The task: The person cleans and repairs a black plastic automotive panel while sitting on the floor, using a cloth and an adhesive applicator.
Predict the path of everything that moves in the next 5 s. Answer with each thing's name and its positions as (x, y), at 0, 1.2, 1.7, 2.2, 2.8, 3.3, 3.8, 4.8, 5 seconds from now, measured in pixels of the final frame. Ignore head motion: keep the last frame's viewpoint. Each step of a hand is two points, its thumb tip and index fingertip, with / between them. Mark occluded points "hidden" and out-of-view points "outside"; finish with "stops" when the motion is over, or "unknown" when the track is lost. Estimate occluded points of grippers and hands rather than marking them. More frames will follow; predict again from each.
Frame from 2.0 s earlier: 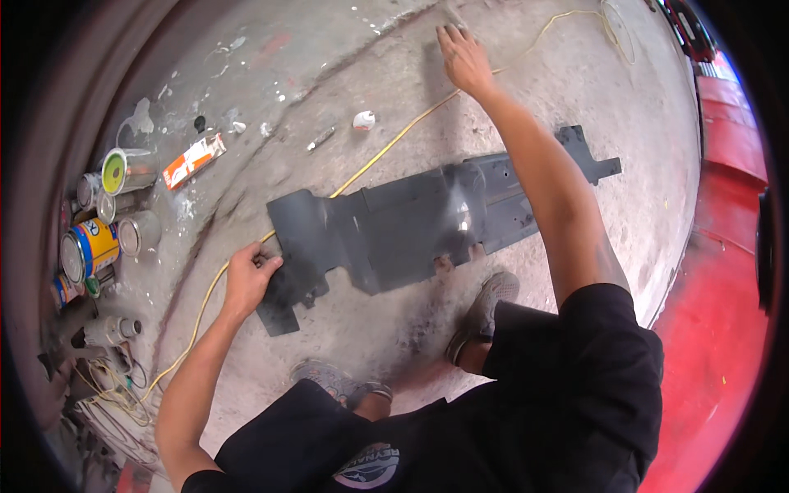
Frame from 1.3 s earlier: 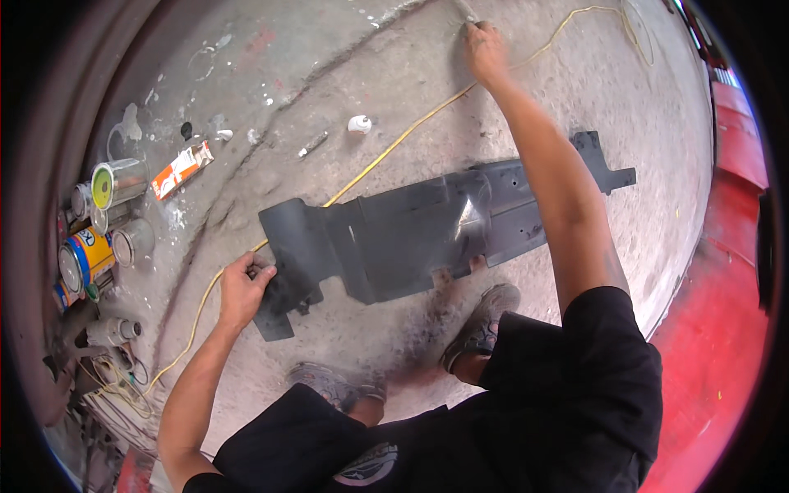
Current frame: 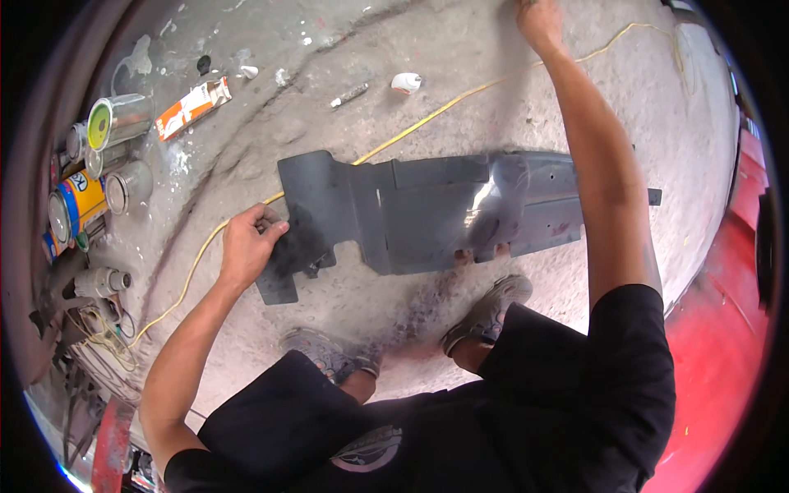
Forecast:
black plastic automotive panel: (450, 210) (427, 228) (430, 231) (425, 237) (433, 225) (439, 229) (482, 230) (490, 244) (490, 244)
left hand: (283, 226)/(274, 226) (294, 222)/(288, 199) (294, 229)/(281, 206) (314, 241)/(294, 223) (287, 209)/(278, 182) (280, 211)/(290, 185) (347, 188)/(367, 170) (378, 269)/(357, 254) (385, 266)/(366, 253)
right hand: outside (356, 249)/(358, 245) (349, 267)/(350, 265) (345, 273)/(345, 271) (353, 224)/(351, 219) (404, 160)/(402, 157) (484, 148)/(479, 144) (404, 201)/(399, 202) (401, 198)/(397, 201)

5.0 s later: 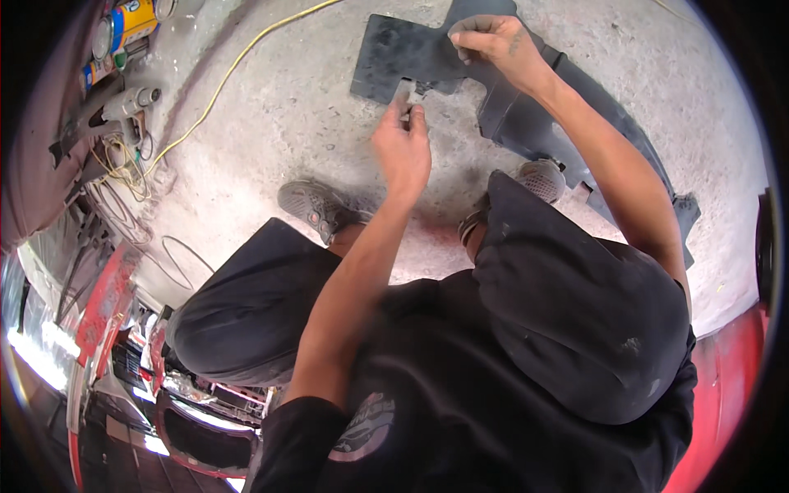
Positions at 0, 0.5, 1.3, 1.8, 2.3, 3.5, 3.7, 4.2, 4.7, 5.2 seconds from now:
black plastic automotive panel: (542, 113) (545, 121) (541, 116) (544, 121) (545, 125) (545, 127) (544, 126) (553, 103) stops
left hand: (424, 110)/(408, 95) (425, 90)/(416, 88) (436, 89)/(426, 77) (433, 88)/(426, 74) (431, 90)/(422, 78) (421, 82)/(421, 78) (421, 81)/(421, 79) (423, 78)/(424, 78) (428, 80)/(425, 75) (430, 81)/(421, 70)
right hand: (458, 36)/(453, 41) (460, 38)/(456, 42) (478, 28)/(480, 42) (484, 33)/(487, 49) (480, 34)/(476, 39) (481, 42)/(477, 43) (481, 44)/(479, 46) (459, 78)/(457, 67) (461, 81)/(456, 67) unknown

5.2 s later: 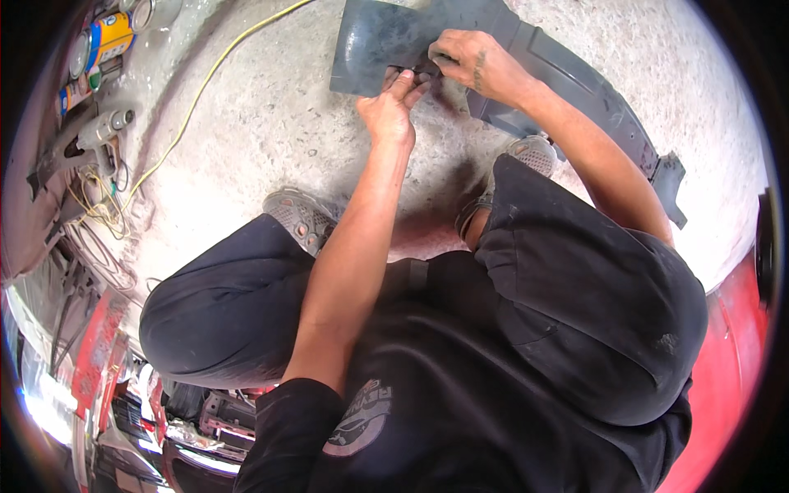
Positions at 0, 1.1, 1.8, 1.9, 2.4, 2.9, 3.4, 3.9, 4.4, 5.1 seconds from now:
black plastic automotive panel: (536, 71) (540, 75) (538, 80) (539, 81) (539, 81) (538, 80) (537, 81) (539, 81) (539, 81) (530, 98)
left hand: (409, 71)/(398, 63) (403, 65)/(395, 59) (373, 63)/(377, 61) (371, 60)/(377, 60) (370, 58)/(375, 63) (371, 56)/(376, 65) (368, 57)/(381, 61) (379, 59)/(386, 60) (376, 57)/(384, 62) (393, 63)/(372, 46)

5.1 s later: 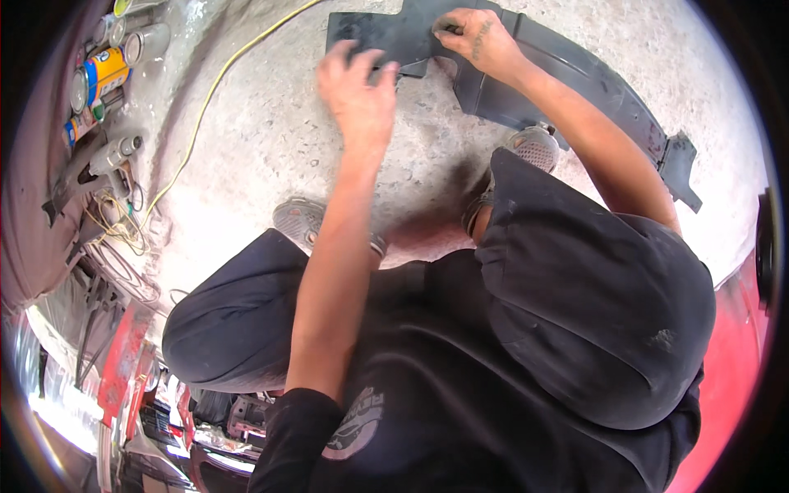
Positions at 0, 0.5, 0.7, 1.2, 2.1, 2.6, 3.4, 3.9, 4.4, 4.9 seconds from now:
left hand: (379, 69)/(356, 56) (423, 97)/(415, 80) (432, 109)/(413, 80) (422, 99)/(411, 74) (396, 75)/(388, 46) (390, 75)/(398, 35) (389, 75)/(398, 48) (378, 69)/(389, 37) (376, 71)/(389, 37) (392, 71)/(399, 41)
right hand: (438, 34)/(439, 25) (440, 35)/(439, 29) (439, 36)/(439, 30) (440, 37)/(439, 29) (445, 37)/(444, 30) (446, 40)/(444, 33) (435, 84)/(432, 73) (436, 84)/(426, 69) stops

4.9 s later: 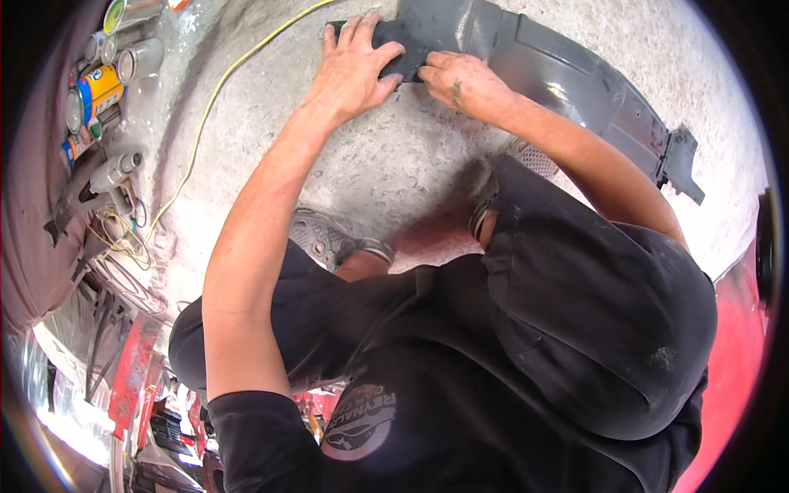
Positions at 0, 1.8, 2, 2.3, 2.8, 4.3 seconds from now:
left hand: (394, 76)/(399, 46) (407, 83)/(411, 54) (413, 82)/(412, 58) (413, 81)/(410, 69) (413, 79)/(405, 61) (402, 71)/(396, 46)
right hand: (434, 88)/(426, 75) (439, 90)/(434, 81) (439, 90)/(433, 78) (440, 87)/(431, 72) (431, 75)/(431, 65) (415, 78)/(417, 73)

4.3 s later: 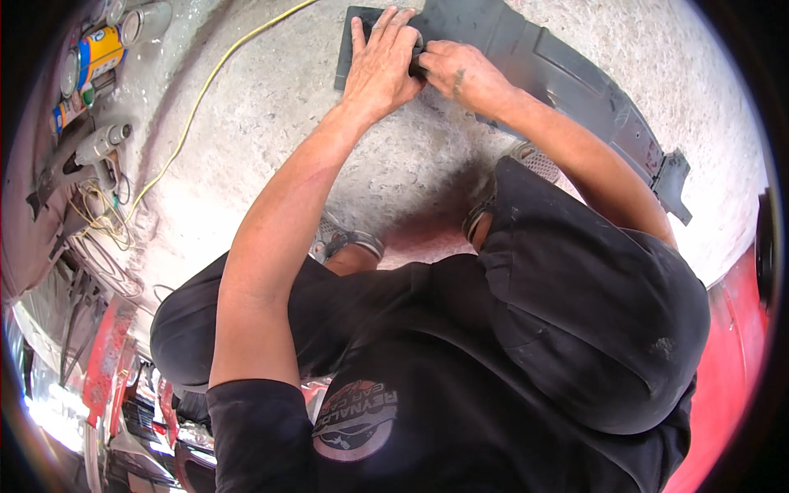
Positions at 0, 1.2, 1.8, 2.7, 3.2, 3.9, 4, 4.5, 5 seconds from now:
left hand: (416, 65)/(415, 40) (424, 73)/(416, 40) (415, 87)/(408, 57) (409, 98)/(402, 67) stops
right hand: (428, 74)/(430, 70) (452, 67)/(442, 55) unknown

